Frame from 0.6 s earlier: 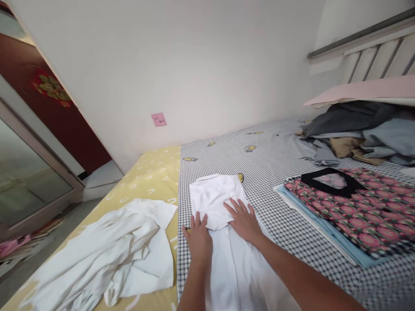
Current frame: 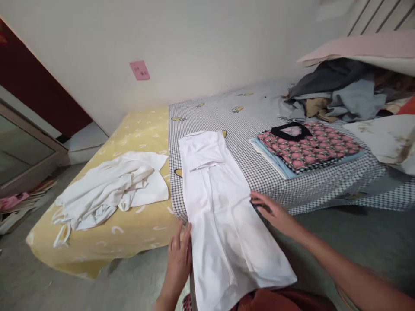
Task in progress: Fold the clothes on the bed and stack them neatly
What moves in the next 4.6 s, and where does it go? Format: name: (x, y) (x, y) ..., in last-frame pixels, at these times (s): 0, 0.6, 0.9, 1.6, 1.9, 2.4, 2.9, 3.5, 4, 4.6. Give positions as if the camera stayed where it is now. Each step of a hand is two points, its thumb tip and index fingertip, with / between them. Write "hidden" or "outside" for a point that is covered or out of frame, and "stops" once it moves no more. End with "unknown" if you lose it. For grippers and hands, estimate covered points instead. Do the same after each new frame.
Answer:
white collared shirt with blue label: (217, 199) (217, 197) (217, 200) (210, 176) (211, 177) (210, 175) (210, 175) (208, 177) (208, 174) (209, 173)
left hand: (186, 243)/(189, 225) (203, 275)/(223, 265) (212, 285)/(222, 272) (189, 189)/(188, 188) (190, 189)/(189, 188) (192, 191)/(190, 188) (192, 210)/(184, 202) (181, 217)/(172, 206) (208, 220)/(210, 202) (199, 217)/(190, 201)
right hand: (258, 206)/(250, 190) (261, 247)/(250, 253) (262, 247)/(253, 251) (235, 179)/(231, 174) (238, 177)/(234, 174) (210, 182)/(203, 177) (211, 183)/(204, 178) (209, 182)/(203, 176) (218, 177)/(205, 168) (245, 174)/(238, 172)

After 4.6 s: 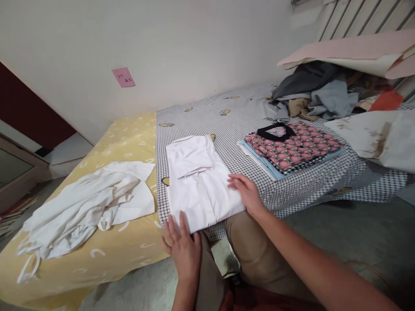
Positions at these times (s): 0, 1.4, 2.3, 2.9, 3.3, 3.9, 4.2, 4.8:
white collared shirt with blue label: (199, 181) (200, 183) (220, 230) (221, 230) (221, 226) (217, 217) (206, 181) (203, 180)
left hand: (190, 231)/(179, 213) (177, 218)/(180, 218) (210, 309)/outside (166, 295)/(163, 274) (191, 287)/(205, 269) (197, 253)/(208, 253) (180, 177)/(179, 174) (177, 176)/(173, 174)
right hand: (234, 181)/(228, 178) (236, 205)/(239, 207) (287, 282)/(293, 290) (283, 235)/(270, 221) (268, 234)/(249, 239) (252, 221)/(252, 229) (225, 164)/(222, 165) (217, 156)/(218, 149)

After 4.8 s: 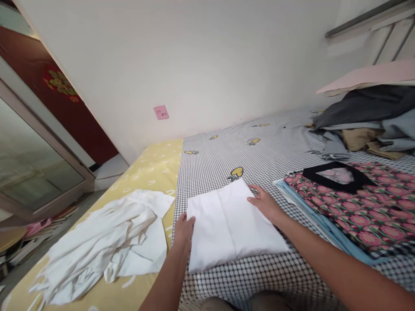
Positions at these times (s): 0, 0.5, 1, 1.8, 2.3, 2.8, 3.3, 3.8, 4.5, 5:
left hand: (198, 216)/(193, 213) (196, 217)/(194, 213) (186, 239)/(191, 233) (173, 263)/(169, 250) (223, 220)/(217, 208) (221, 217)/(211, 208) (222, 218)/(212, 209) (221, 221)/(213, 210) (221, 221)/(213, 209) (211, 215)/(205, 206)
right hand: (248, 198)/(249, 186) (214, 221)/(212, 209) (216, 220)/(214, 208) (214, 219)/(213, 208) (216, 219)/(212, 205) (241, 224)/(238, 210) (271, 224)/(263, 208) (219, 208)/(217, 194) (242, 217)/(238, 204) (258, 233)/(250, 218)

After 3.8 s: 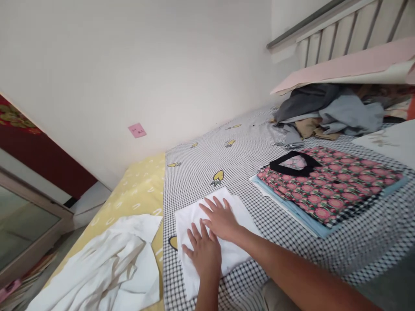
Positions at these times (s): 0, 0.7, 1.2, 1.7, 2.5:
left hand: (211, 231)/(202, 221) (211, 230)/(202, 220) (200, 227)/(194, 219) (184, 222)/(178, 217) (178, 262)/(174, 249)
right hand: (206, 218)/(203, 204) (230, 221)/(225, 208) (246, 233)/(237, 220) (248, 236)/(237, 221) (253, 236)/(244, 223)

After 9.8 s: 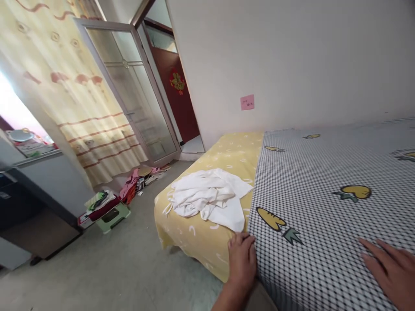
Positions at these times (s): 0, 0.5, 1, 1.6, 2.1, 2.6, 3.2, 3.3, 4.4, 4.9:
off-white long-sleeved shirt: (214, 197) (215, 195) (239, 213) (262, 239) (266, 250) (259, 262) (244, 263) (245, 269) (284, 285) (272, 309)
left hand: (248, 243)/(252, 234) (201, 207)/(198, 197) (262, 235)/(269, 230) (252, 247)/(246, 234) (230, 246)/(232, 242) (199, 266)/(202, 261) (203, 277)/(202, 261) (192, 280)/(190, 265) outside/(256, 304) unknown

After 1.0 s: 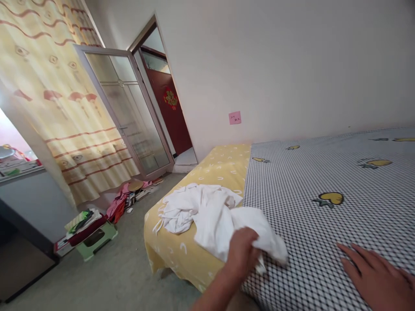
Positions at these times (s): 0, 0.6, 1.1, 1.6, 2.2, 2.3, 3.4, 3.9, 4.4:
off-white long-sleeved shirt: (230, 226) (253, 253) (256, 264) (251, 279) (236, 281) (237, 287) (275, 301) outside outside
left hand: (252, 248)/(258, 242) (243, 262)/(236, 249) (221, 263)/(223, 259) (191, 289)/(193, 283) (194, 301)/(193, 283) (182, 306)/(181, 288) outside unknown

